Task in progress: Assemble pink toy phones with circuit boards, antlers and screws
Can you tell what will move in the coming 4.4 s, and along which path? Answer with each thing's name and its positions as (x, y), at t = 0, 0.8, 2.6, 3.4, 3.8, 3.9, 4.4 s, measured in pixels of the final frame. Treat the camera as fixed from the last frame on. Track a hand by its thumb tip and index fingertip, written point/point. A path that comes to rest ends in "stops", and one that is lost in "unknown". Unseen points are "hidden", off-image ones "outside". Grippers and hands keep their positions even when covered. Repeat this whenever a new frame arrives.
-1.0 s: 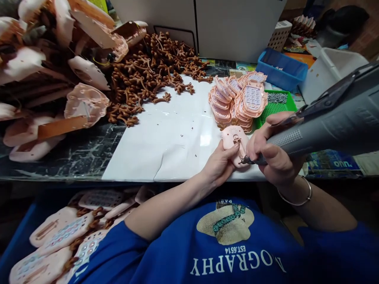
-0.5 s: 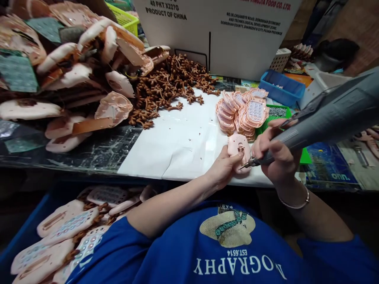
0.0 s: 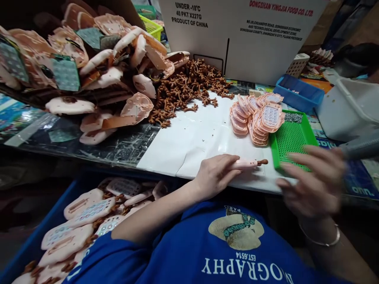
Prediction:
assembled pink toy phone: (244, 165) (230, 160) outside hidden hidden hidden hidden
grey electric screwdriver: (361, 147) (363, 110) stops
pink phone back shell: (137, 108) (137, 108) (137, 108) (142, 107) (141, 111) (137, 107) (180, 103)
green circuit board with wired speaker: (118, 122) (118, 122) (118, 122) (124, 126) (127, 128) (126, 125) (190, 144)
left hand: (239, 171)/(240, 161) (223, 149)/(231, 154) (122, 165)/(119, 167) (156, 111)/(145, 97) (140, 108)/(143, 101) (134, 105)/(139, 100) (177, 104)/(175, 88)
right hand: (268, 172)/(270, 159) (267, 163)/(264, 154) (234, 176)/(227, 176) (233, 176)/(227, 177) (232, 177)/(228, 177) (232, 178)/(228, 178) (229, 163)/(228, 146)

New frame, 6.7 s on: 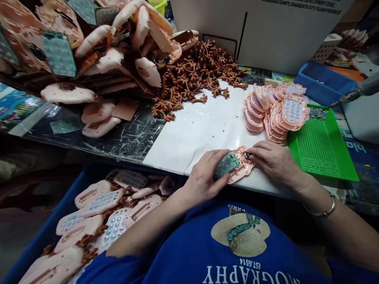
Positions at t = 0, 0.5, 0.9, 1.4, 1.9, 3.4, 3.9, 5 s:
pink phone back shell: (240, 166) (240, 163) (240, 163) (241, 162) (246, 166) (254, 160) (250, 158) (244, 153)
green circuit board with wired speaker: (226, 165) (228, 161) (228, 159) (226, 153) hidden (270, 140) (268, 148) (271, 156)
left hand: (228, 173)/(233, 152) (230, 170)/(236, 148) (229, 168)/(236, 146) (228, 162)/(233, 136) (239, 161)/(266, 144) (252, 155)/(250, 157) (251, 159)/(247, 159) (247, 167)/(244, 164)
right hand: (250, 156)/(246, 153) (249, 151)/(245, 148) (248, 154)/(246, 152) (251, 155)/(250, 159) (244, 147)/(240, 148) (267, 149)/(268, 144) (264, 156)/(266, 153) (267, 160)/(264, 162)

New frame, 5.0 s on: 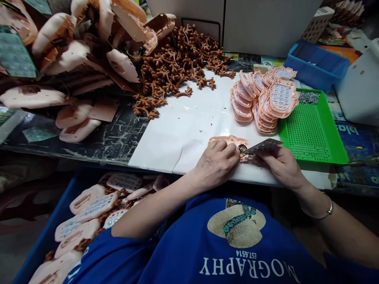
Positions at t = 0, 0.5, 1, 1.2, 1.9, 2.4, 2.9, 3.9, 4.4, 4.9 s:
pink phone back shell: (234, 146) (234, 146) (233, 145) (231, 144) (231, 144) (231, 145) (231, 145) (230, 145) (230, 144) (227, 153)
green circuit board with wired speaker: (261, 148) (255, 138) (246, 139) (243, 139) (245, 137) (242, 136) (243, 136) (241, 138) (239, 138) (230, 145)
left hand: (237, 160)/(235, 157) (237, 160)/(236, 157) (238, 160)/(237, 156) (238, 161)/(235, 158) (238, 160)/(237, 156) (239, 160)/(237, 156) (238, 160)/(237, 157) (239, 160)/(235, 159) (238, 160)/(237, 158) (222, 159)/(221, 132)
right hand: (257, 152)/(254, 154) (253, 139)/(253, 134) unknown

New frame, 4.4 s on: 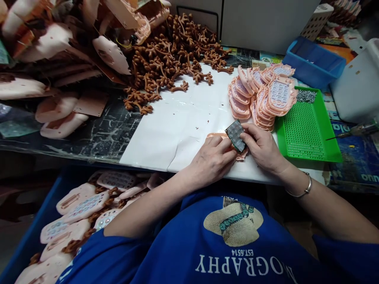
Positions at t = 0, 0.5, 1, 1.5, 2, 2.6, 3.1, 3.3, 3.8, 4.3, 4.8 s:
grey electric screwdriver: (366, 129) (366, 129) (366, 129) (366, 129) (366, 129) (366, 129) outside outside outside outside outside
pink phone back shell: (227, 142) (224, 151) (227, 154) (228, 153) (228, 154) (232, 148) (243, 154) (257, 158) (258, 158) stops
green circuit board with wired speaker: (236, 136) (227, 143) (229, 153) (229, 152) (229, 153) (231, 150) (237, 151) (254, 156) (256, 156) (258, 157) (260, 157)
left hand: (235, 159)/(234, 156) (219, 158)/(218, 130) (228, 165)/(221, 132) (229, 165)/(220, 133) (229, 165)/(220, 133) (236, 165)/(235, 153) (234, 161)/(237, 154) (244, 163)/(249, 159) (243, 163)/(252, 165) (244, 163)/(251, 165) (246, 167)/(254, 166)
right hand: (241, 135)/(235, 130) (232, 138)/(225, 132) (230, 161)/(225, 146) stops

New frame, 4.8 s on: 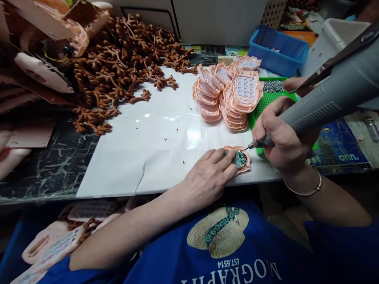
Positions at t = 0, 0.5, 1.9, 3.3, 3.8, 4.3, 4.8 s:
grey electric screwdriver: (326, 99) (318, 101) (334, 81) hidden hidden (275, 134) (316, 115)
pink phone back shell: (238, 160) (238, 160) (238, 161) (233, 165) (221, 173) (220, 175) (223, 167)
green circuit board with wired speaker: (237, 159) (237, 160) (237, 160) (229, 165) (213, 170) (213, 171) (219, 168)
left hand: (224, 172)/(232, 170) (225, 171)/(232, 170) (228, 171)/(234, 167) (221, 173)/(218, 139) (218, 174)/(216, 136) (219, 176)/(218, 139) (214, 175)/(205, 141)
right hand: (264, 119)/(280, 88) (256, 122)/(269, 94) (251, 131)/(263, 114) unknown

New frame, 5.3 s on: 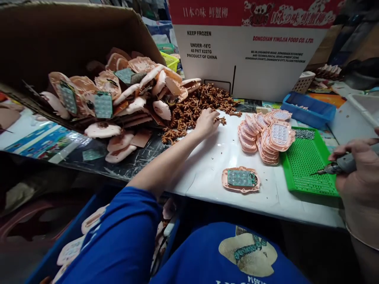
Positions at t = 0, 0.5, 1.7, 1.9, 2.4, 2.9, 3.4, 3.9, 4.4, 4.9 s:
grey electric screwdriver: (352, 162) (378, 161) outside stops
pink phone back shell: (241, 180) (241, 180) (249, 181) stops
green circuit board with wired speaker: (240, 178) (240, 178) (248, 180) (247, 181) stops
brown plastic antlers: (221, 121) (226, 137) (268, 175) (262, 177) (260, 176) (260, 176) (260, 176) (262, 180) (260, 182) (257, 179)
left hand: (218, 121)/(220, 119) (230, 133)/(225, 134) (249, 191)/(252, 178) (248, 194)/(249, 179) (248, 195)/(249, 180) (248, 195)/(250, 180) (248, 195)/(250, 180) (248, 194)/(250, 181) (248, 195)/(250, 181) (245, 194)/(247, 177)
right hand: (346, 147)/(375, 131) (312, 184)/(326, 179) (266, 180)/(269, 180) (261, 182)/(264, 181) (259, 181)/(262, 181) (260, 181)/(264, 182) (259, 184)/(262, 187) (258, 175)/(258, 167) (253, 173)/(253, 172) (260, 174)/(260, 168)

